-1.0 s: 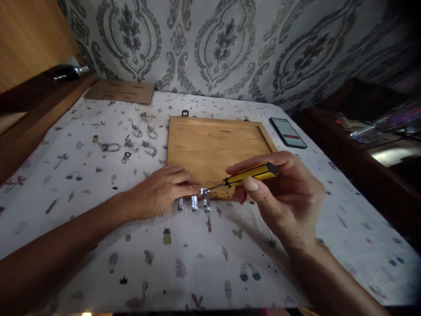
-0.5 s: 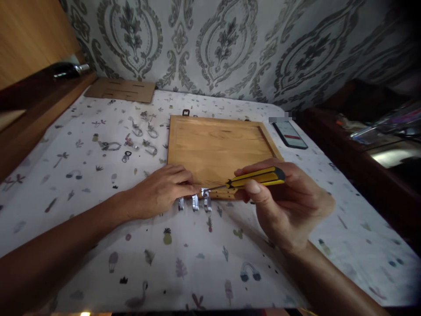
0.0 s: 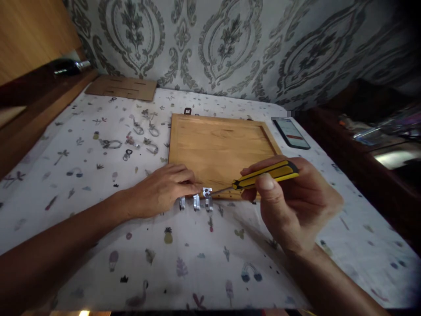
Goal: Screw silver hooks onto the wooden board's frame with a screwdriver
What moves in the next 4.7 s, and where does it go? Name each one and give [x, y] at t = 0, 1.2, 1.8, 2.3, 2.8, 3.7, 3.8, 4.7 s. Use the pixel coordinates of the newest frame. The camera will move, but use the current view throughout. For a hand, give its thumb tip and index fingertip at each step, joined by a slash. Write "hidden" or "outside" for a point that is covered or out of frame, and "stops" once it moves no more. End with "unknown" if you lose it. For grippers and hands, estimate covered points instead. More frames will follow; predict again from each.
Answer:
yellow and black screwdriver: [254, 179] [245, 175] [248, 182] [251, 181] [257, 177] [249, 174] [247, 174] [266, 176]
right hand: [255, 172]/[249, 176] [253, 170]/[241, 170] [239, 178]/[244, 182] [249, 177]/[247, 180] [267, 171]/[262, 165] [257, 172]/[250, 152] [252, 172]/[245, 161] [271, 170]/[275, 167]

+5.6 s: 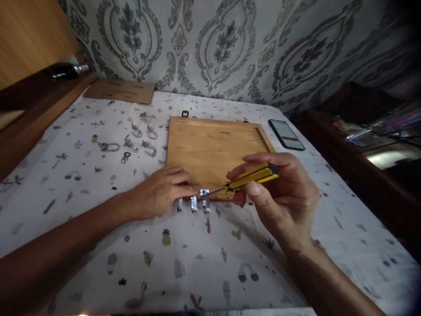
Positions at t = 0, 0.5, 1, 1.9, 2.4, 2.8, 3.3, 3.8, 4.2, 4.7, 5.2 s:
yellow and black screwdriver: [245, 180] [241, 184] [243, 187] [246, 177] [241, 178] [242, 177] [237, 176] [240, 178] [251, 175] [243, 178] [239, 190]
right hand: [241, 181]/[245, 167] [241, 184]/[243, 181] [239, 187]/[244, 181] [250, 171]/[251, 171] [239, 181]/[241, 174] [229, 178]/[245, 172] [241, 177]/[232, 160] [236, 179]/[242, 179] [253, 171]/[256, 172] [240, 173]/[243, 173] [230, 196]/[236, 189]

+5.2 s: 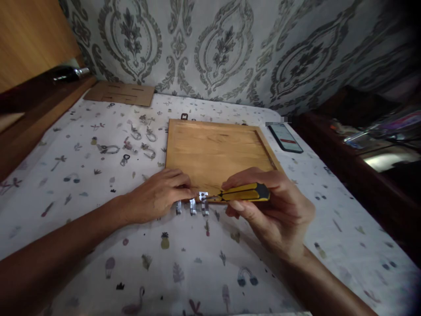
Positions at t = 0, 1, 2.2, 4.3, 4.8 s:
yellow and black screwdriver: [237, 194] [241, 190] [257, 186] [240, 184] [236, 182]
right hand: [228, 200]/[234, 193] [232, 191]/[240, 198] [265, 181]/[256, 186] [245, 156]/[232, 168] [241, 153]/[230, 169]

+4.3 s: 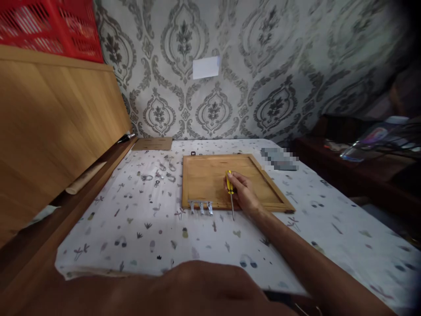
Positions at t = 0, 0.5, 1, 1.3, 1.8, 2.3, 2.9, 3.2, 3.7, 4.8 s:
right hand: [226, 172]/[227, 183] [226, 172]/[226, 184] [223, 171]/[220, 176] [227, 171]/[228, 184] stops

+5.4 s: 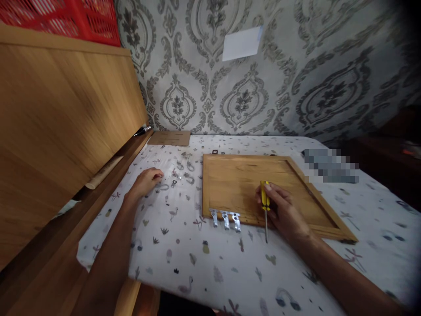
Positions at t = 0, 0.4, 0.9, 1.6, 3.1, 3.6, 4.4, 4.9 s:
yellow and black screwdriver: [265, 207] [266, 207] [265, 207] [273, 206] [276, 236] [271, 233] [271, 232] [274, 235]
silver metal hook: [162, 186] [162, 186] [162, 186] [171, 180] [249, 224] stops
left hand: [158, 179]/[162, 178] [155, 179]/[161, 179] [153, 176]/[156, 178] [170, 185]/[164, 186] [229, 203]/[238, 213] [231, 212]/[243, 222] [227, 209]/[240, 225] [233, 211]/[240, 226]
right hand: [260, 183]/[257, 194] [260, 183]/[257, 194] [260, 183]/[258, 195] [273, 179]/[270, 194] [252, 232]/[255, 235] [250, 232]/[253, 233] [249, 233]/[252, 237] [247, 230]/[254, 238]

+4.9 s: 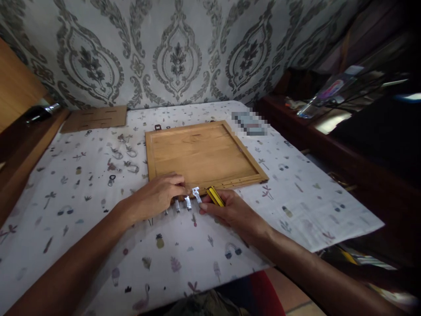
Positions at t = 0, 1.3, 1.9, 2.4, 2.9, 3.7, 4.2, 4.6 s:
yellow and black screwdriver: [218, 199] [219, 197] [218, 202] [218, 201] [246, 173] [223, 171] [219, 171] [216, 179]
left hand: [181, 190]/[190, 202] [178, 194]/[194, 197] [179, 196]/[189, 200] [175, 198]/[187, 202] [175, 197]/[188, 201] [180, 196]/[189, 202] stops
right hand: [196, 204]/[203, 208] [201, 193]/[210, 211] [199, 203]/[203, 213] [198, 203]/[204, 212] [254, 149]/[236, 174] [224, 161]/[217, 174] [215, 162]/[212, 177] [212, 175]/[207, 184]

